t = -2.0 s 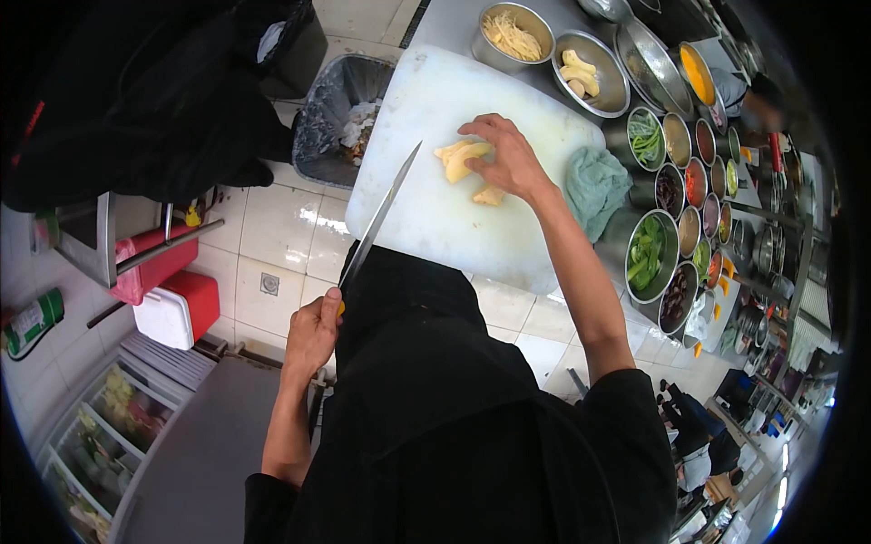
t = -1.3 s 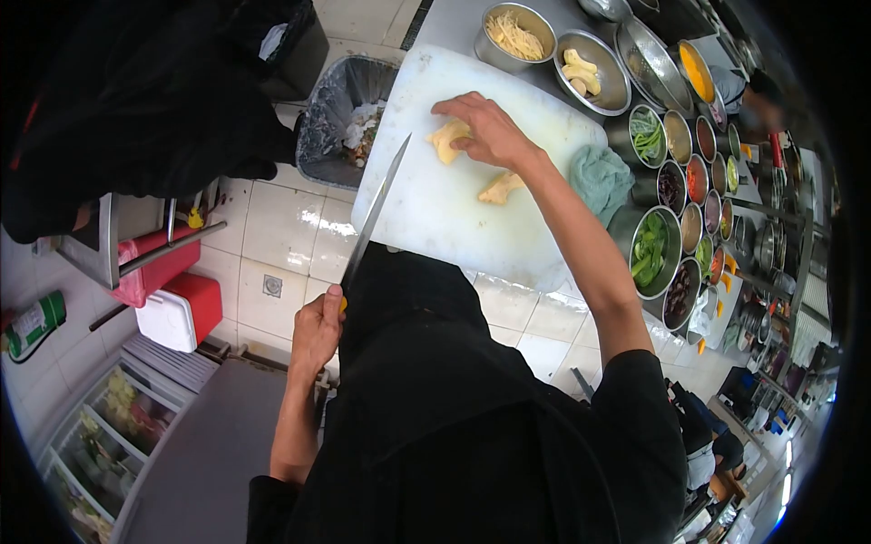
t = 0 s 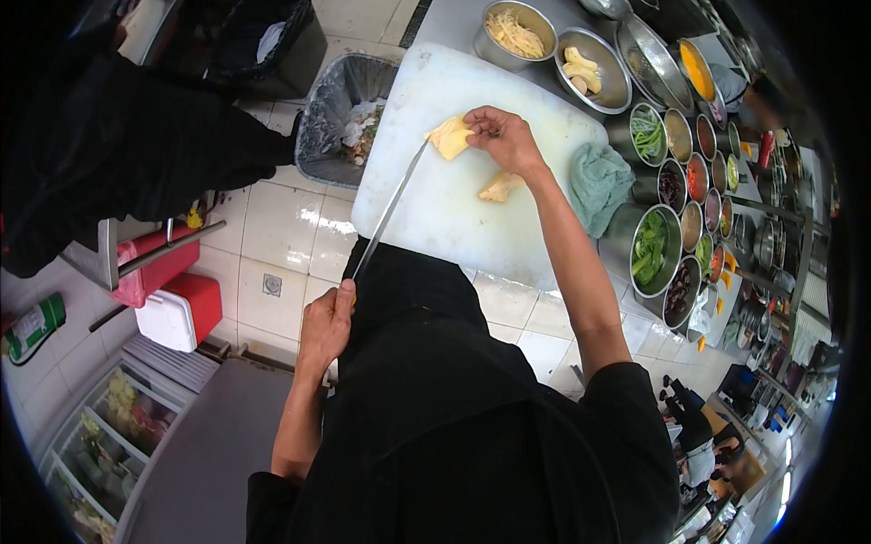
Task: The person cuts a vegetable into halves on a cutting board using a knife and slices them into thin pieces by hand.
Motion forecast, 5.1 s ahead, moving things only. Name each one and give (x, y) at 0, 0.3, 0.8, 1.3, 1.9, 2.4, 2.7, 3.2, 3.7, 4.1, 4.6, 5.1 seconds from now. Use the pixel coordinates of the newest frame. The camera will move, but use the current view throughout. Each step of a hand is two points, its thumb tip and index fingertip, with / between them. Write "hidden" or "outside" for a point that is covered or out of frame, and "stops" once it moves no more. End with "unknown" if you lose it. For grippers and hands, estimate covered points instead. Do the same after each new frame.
chef's knife with yellow handle: (378, 228) (388, 231) (390, 230) (389, 230) (386, 230) (379, 224) (403, 230) (407, 232) (424, 230) (432, 226) (420, 238) (432, 202)
left hand: (346, 280)/(348, 308) (356, 277)/(353, 309) (358, 276)/(353, 306) (356, 275)/(352, 306) (353, 275)/(350, 307) (346, 273)/(345, 300) (367, 276)/(355, 300) (377, 268)/(357, 297) (393, 267)/(373, 294) (401, 265)/(378, 293) (391, 277)/(365, 305) (406, 237)/(383, 263)
right hand: (466, 138)/(465, 126) (469, 134)/(463, 124) (469, 141)/(468, 128) (473, 133)/(468, 116) (471, 134)/(468, 109) (464, 142)/(466, 123) (521, 193)/(522, 173) (499, 187)/(500, 171) stops

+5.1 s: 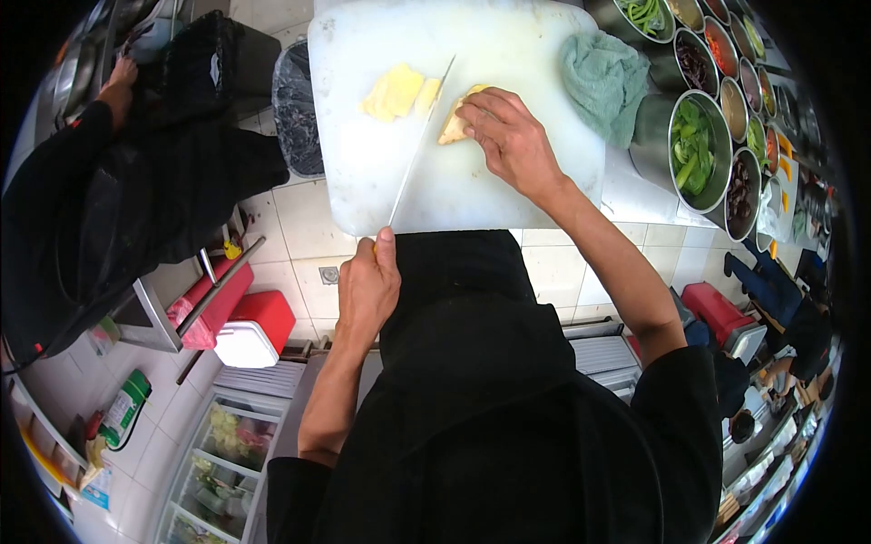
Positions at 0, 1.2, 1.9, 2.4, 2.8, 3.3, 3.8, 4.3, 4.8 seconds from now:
chef's knife with yellow handle: (407, 175) (421, 181) (409, 216) (422, 175) (420, 190) (422, 182) (410, 221) (426, 179) (411, 222)
left hand: (387, 228)/(381, 258) (394, 239)/(386, 271) (384, 276)/(374, 305) (398, 233)/(388, 264) (396, 253)/(384, 283) (398, 240)/(389, 274) (387, 284)/(377, 311) (403, 238)/(394, 272) (390, 280)/(382, 307)

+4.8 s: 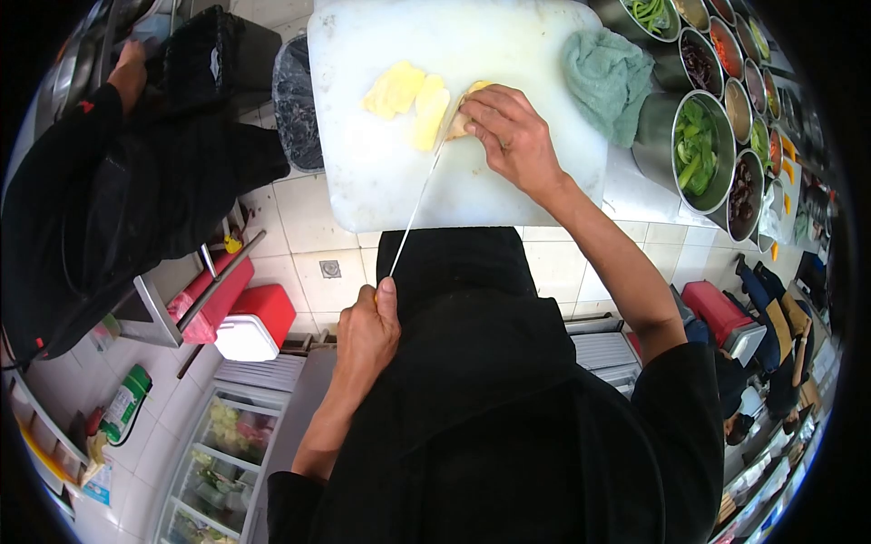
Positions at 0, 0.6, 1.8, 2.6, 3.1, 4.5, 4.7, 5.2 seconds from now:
chef's knife with yellow handle: (411, 219) (429, 178) (430, 187) (434, 172) (424, 203) (428, 200) (431, 178) (438, 178)
left hand: (389, 277)/(381, 304) (406, 239)/(397, 272) (407, 249)/(398, 279) (412, 235)/(402, 270) (404, 265)/(395, 295) (408, 266)/(399, 293) (411, 236)/(402, 268) (419, 240)/(409, 275)

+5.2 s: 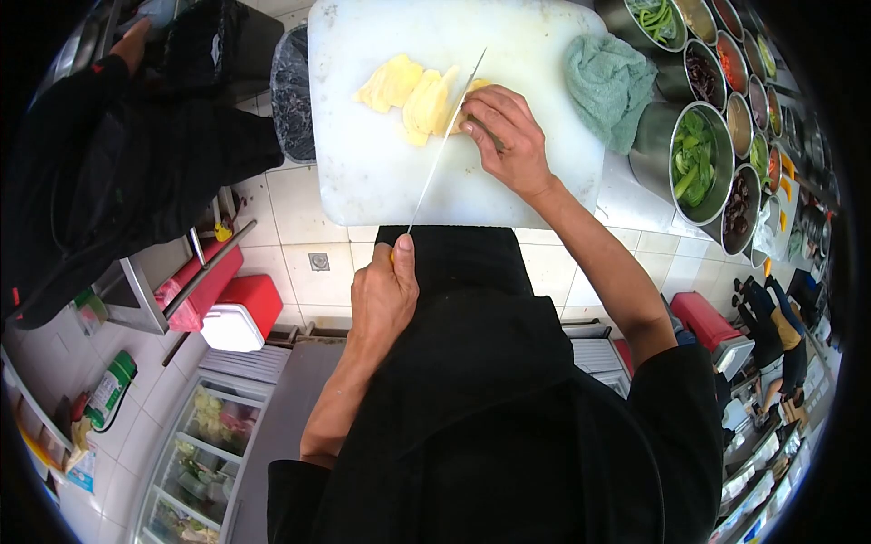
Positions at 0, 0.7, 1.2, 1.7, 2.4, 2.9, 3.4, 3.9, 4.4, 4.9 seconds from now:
chef's knife with yellow handle: (430, 174) (421, 172) (433, 170) (426, 189) (430, 181) (428, 180) (387, 187) (334, 183) (317, 184) (341, 199)
chunk of peeled ginger: (461, 105) (463, 104) (466, 107) (470, 104) (467, 108) (464, 108) (421, 137) (463, 181) (466, 194) (466, 194)
left hand: (407, 236)/(396, 271) (401, 229)/(391, 261) (412, 233)/(400, 267) (405, 257)/(393, 283) (407, 243)/(398, 274) (406, 241)/(394, 269) (366, 252)/(360, 270) (312, 253)/(310, 260) (310, 263)/(317, 278) (349, 278)/(361, 295)

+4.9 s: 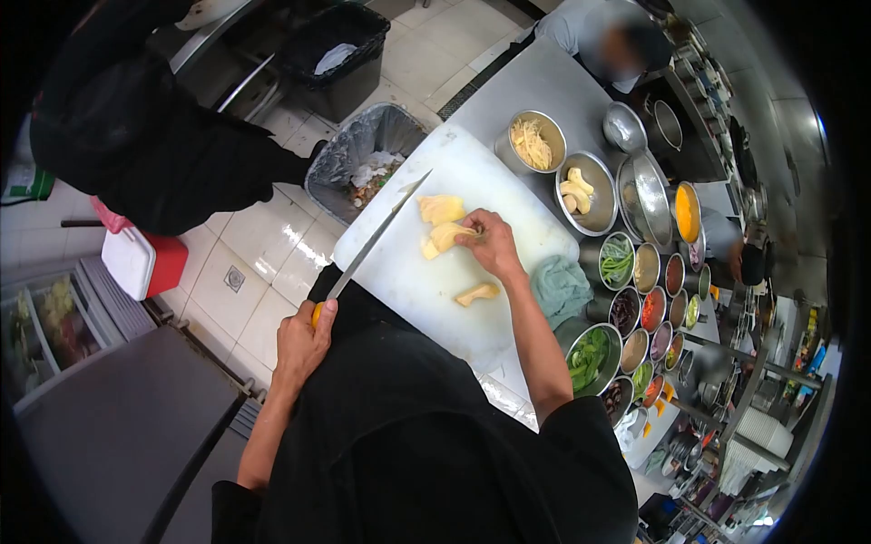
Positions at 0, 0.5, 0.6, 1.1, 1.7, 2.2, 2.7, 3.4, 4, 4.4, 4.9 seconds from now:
chef's knife with yellow handle: (365, 249) (370, 250) (377, 257) (385, 269) (380, 265) (357, 247) (369, 264) (382, 274) (380, 275) (361, 271) (356, 275)
bunch of long ginger slices: (446, 238) (454, 223) (457, 219) hidden hidden hidden hidden hidden hidden hidden hidden
thin ginger slice: hidden (434, 247) (434, 247) (435, 251) (432, 264) (443, 255) (468, 217) (479, 220) (499, 214) (470, 231) (468, 218)
thin ginger sliver: hidden hidden hidden hidden hidden hidden hidden (432, 241) (429, 242) (411, 231) (411, 233)
left hand: (331, 301)/(317, 321) (336, 300)/(319, 321) (340, 302)/(320, 323) (349, 300)/(321, 317) (342, 295)/(315, 313) (320, 289)/(301, 313) (331, 303)/(307, 324) (350, 306)/(318, 317) (350, 307)/(317, 319) (323, 310)/(294, 328) (327, 313)/(296, 326)
right hand: (458, 239)/(466, 228) (469, 227)/(475, 213) (462, 246)/(465, 231) (435, 266)/(441, 249) (434, 281)/(431, 263) (449, 262)/(452, 249) (483, 228)/(484, 209) (485, 225)/(490, 221) (510, 220)/(512, 213) (481, 234)/(480, 228) (472, 221)/(474, 208)

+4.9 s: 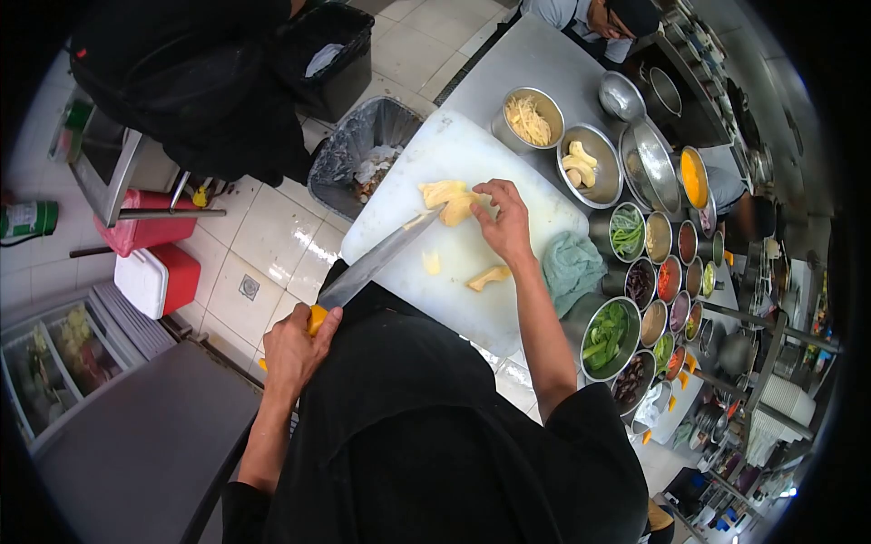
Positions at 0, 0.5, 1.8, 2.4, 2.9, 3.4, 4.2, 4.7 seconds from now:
chef's knife with yellow handle: (363, 269) (373, 276) (360, 272) (339, 266) (339, 262) (343, 259) (352, 233) (343, 222)
small thin ginger slice: (431, 261) (431, 261) (431, 261) (431, 261) (432, 262) (470, 217) hidden hidden
thin ginger sliver: (415, 222) (434, 234) (426, 224) (463, 207) hidden hidden hidden hidden
left hand: (338, 310)/(309, 326) (347, 316)/(313, 319) (335, 313)/(300, 315) (315, 314)/(286, 321) (315, 312)/(287, 320) (318, 310)/(290, 318) (318, 281)/(297, 302) (299, 260)/(275, 277)
right hand: (476, 205)/(476, 191) (453, 229)/(451, 223) (432, 228)/(429, 222) (466, 215)/(468, 202) (438, 272)/(435, 256) (473, 223)/(479, 220) (471, 228)/(493, 196) (431, 217)/(480, 186)

